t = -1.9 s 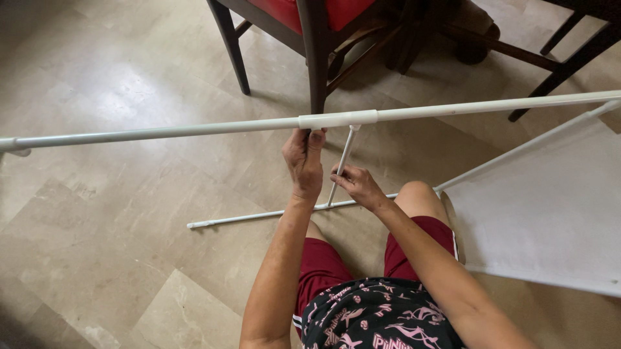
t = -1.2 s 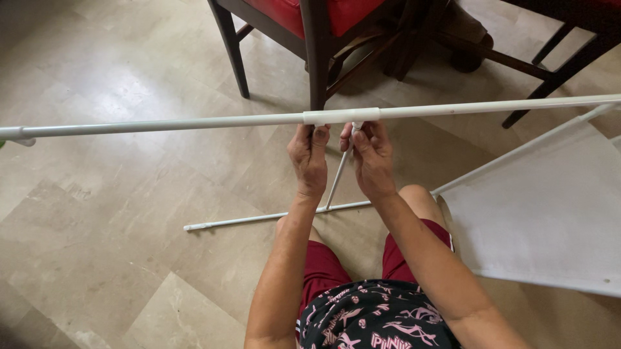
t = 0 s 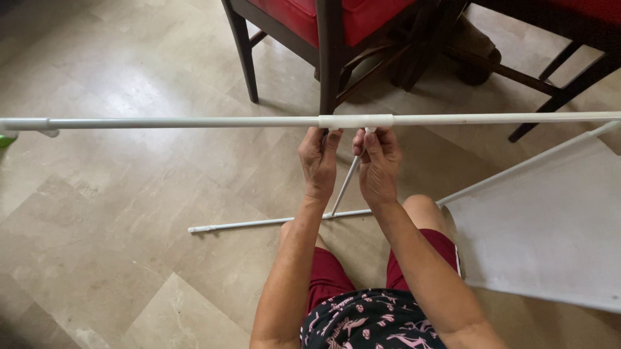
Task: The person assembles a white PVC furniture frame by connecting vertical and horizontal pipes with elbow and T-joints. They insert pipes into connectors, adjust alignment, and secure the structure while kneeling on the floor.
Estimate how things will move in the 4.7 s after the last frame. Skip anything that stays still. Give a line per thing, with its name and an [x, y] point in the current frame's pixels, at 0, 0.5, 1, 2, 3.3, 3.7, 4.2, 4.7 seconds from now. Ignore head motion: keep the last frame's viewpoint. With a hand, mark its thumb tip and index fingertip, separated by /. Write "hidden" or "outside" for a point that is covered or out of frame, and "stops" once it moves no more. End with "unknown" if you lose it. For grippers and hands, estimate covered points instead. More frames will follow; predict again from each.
right hand: [370, 134]/[367, 128] [370, 134]/[364, 130] [364, 137]/[357, 130] [359, 155]/[363, 145] [392, 155]/[390, 143] [372, 144]/[356, 144] [386, 142]/[366, 153] [348, 209]/[341, 192]

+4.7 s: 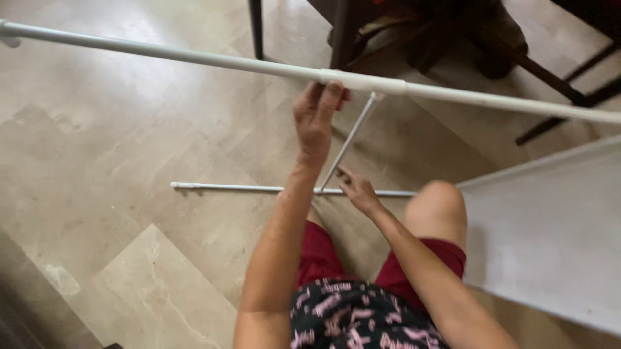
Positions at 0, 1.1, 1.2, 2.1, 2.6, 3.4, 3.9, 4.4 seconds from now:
thin white pipe: [347, 143] [365, 118] [368, 117] [391, 114] [391, 114] [364, 120] [375, 134] [383, 127]
thin white pipe: hidden hidden hidden [286, 176] [280, 172] [290, 138] stops
long white frame rail with double T-connector: [363, 82] [352, 105] [353, 107] [348, 116] [336, 103] [320, 101] stops
left hand: [334, 86]/[343, 86] [317, 110]/[322, 95] [317, 111]/[321, 100] [322, 114]/[324, 106] [315, 110]/[310, 95] [310, 180]/[306, 176] [320, 186]/[318, 187] [316, 188]/[312, 184]
right hand: [342, 188]/[338, 169] [322, 189]/[321, 185] [322, 189]/[321, 185] [323, 181]/[321, 172] [321, 182]/[317, 173] [306, 171]/[307, 170] [314, 167]/[319, 180] [312, 170]/[316, 182]

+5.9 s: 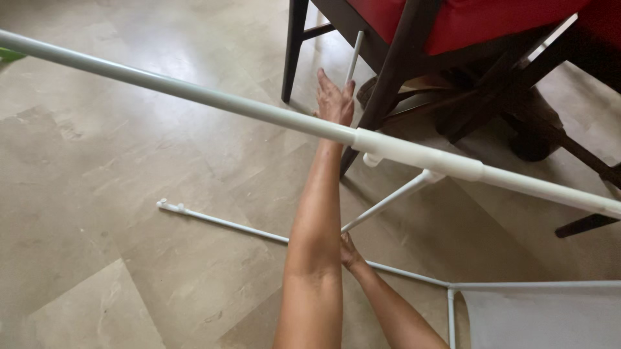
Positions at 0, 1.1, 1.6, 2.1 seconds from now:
thin white pipe: [350, 76] [310, 205] [281, 258] [291, 249]
left hand: [351, 80]/[318, 68] [345, 167]/[337, 133] [384, 169]/[372, 147] [384, 161]/[377, 148]
right hand: [330, 230]/[322, 230] [321, 251]/[324, 242] [414, 196]/[452, 156] [392, 172]/[414, 139]

